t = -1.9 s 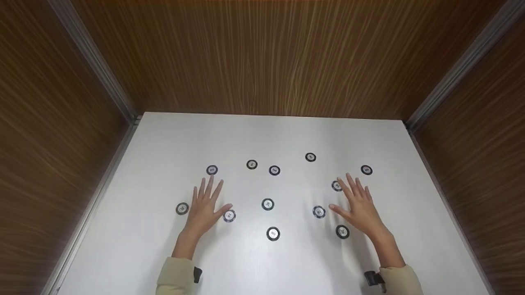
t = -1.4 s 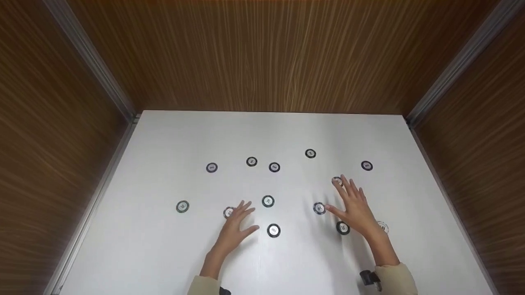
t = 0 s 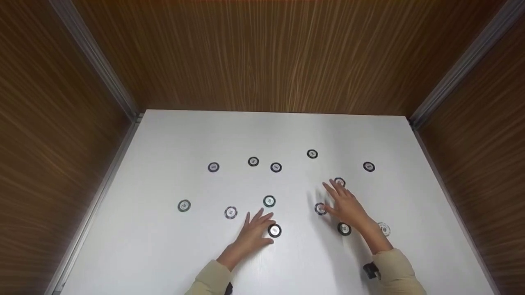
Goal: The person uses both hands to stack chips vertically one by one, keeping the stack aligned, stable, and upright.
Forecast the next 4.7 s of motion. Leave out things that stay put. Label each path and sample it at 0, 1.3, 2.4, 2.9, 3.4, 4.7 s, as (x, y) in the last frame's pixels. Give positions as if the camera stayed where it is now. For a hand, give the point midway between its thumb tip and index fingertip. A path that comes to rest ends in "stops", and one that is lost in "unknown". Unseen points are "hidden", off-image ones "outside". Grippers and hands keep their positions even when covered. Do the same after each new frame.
black poker chip: (275, 230) (279, 229) (291, 226) (297, 223) (301, 219) (302, 218)
blue and white poker chip: (321, 209) (320, 209) (320, 209) (320, 209) (319, 207) (306, 215)
left hand: (279, 230) (282, 228) (294, 225) (300, 222) (305, 218) (307, 214)
right hand: (327, 193) (321, 206) (322, 208) (322, 208) (320, 207) (308, 214)

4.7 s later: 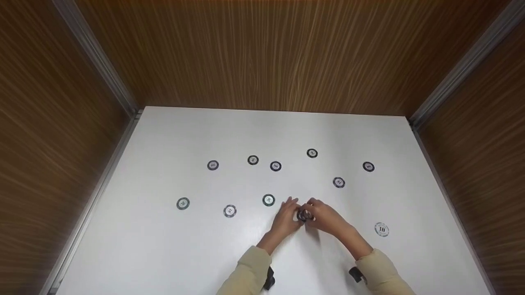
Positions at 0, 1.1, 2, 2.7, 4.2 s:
right hand: (308, 214) (305, 214) (305, 212) (306, 212) (345, 221)

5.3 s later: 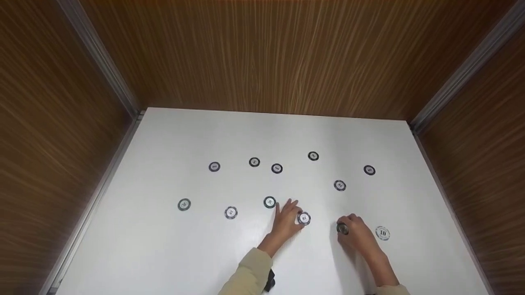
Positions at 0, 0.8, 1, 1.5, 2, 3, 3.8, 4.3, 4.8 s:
dark green poker chip: (342, 229) (334, 219) (330, 216) (318, 217) (310, 219) (305, 218) stops
right hand: (342, 226) (333, 217) (330, 214) (319, 215) (311, 218) (306, 216) (307, 216) (308, 216) (297, 200)

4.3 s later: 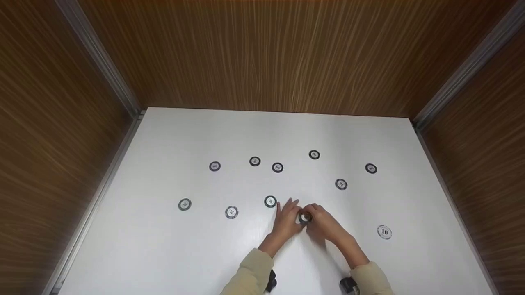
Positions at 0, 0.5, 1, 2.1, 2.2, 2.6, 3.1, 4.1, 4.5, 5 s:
green poker chip: (270, 202) (270, 202) (270, 202) (270, 202) (270, 202) (269, 201) (272, 199) (298, 198) (304, 205) (306, 213)
right hand: (309, 215) (298, 199) (277, 198) (274, 202) (274, 202) (274, 201) (277, 198) (298, 197) (304, 204) (307, 212)

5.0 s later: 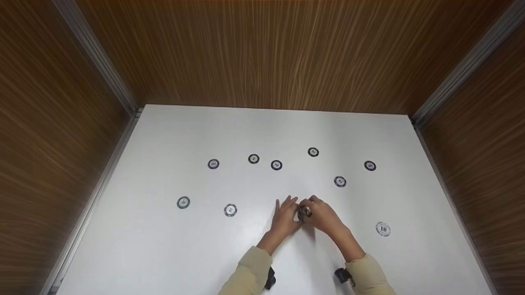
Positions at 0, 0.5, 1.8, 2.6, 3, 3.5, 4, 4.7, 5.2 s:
green poker chip: (305, 211) (304, 213) (305, 213) (304, 214) (303, 214) (294, 208) (284, 202) stops
left hand: (307, 210) (306, 212) (307, 214) (307, 214) (306, 214) (297, 208) (288, 203) stops
right hand: (306, 210) (306, 212) (311, 211) (311, 213) (310, 213) (301, 206) (292, 200) (302, 202) (344, 207)

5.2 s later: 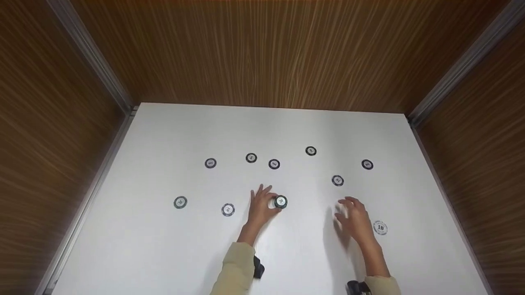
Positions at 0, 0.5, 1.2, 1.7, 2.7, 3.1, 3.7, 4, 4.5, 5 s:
white poker chip marked 10: (380, 227) (380, 227) (377, 227) (376, 225) (373, 225) (372, 225) (365, 223) (360, 220) (346, 216) (330, 211)
right hand: (342, 206) (375, 222) (379, 224) (379, 221) (372, 220) (371, 221) (366, 222) (361, 219) (347, 213) (331, 209)

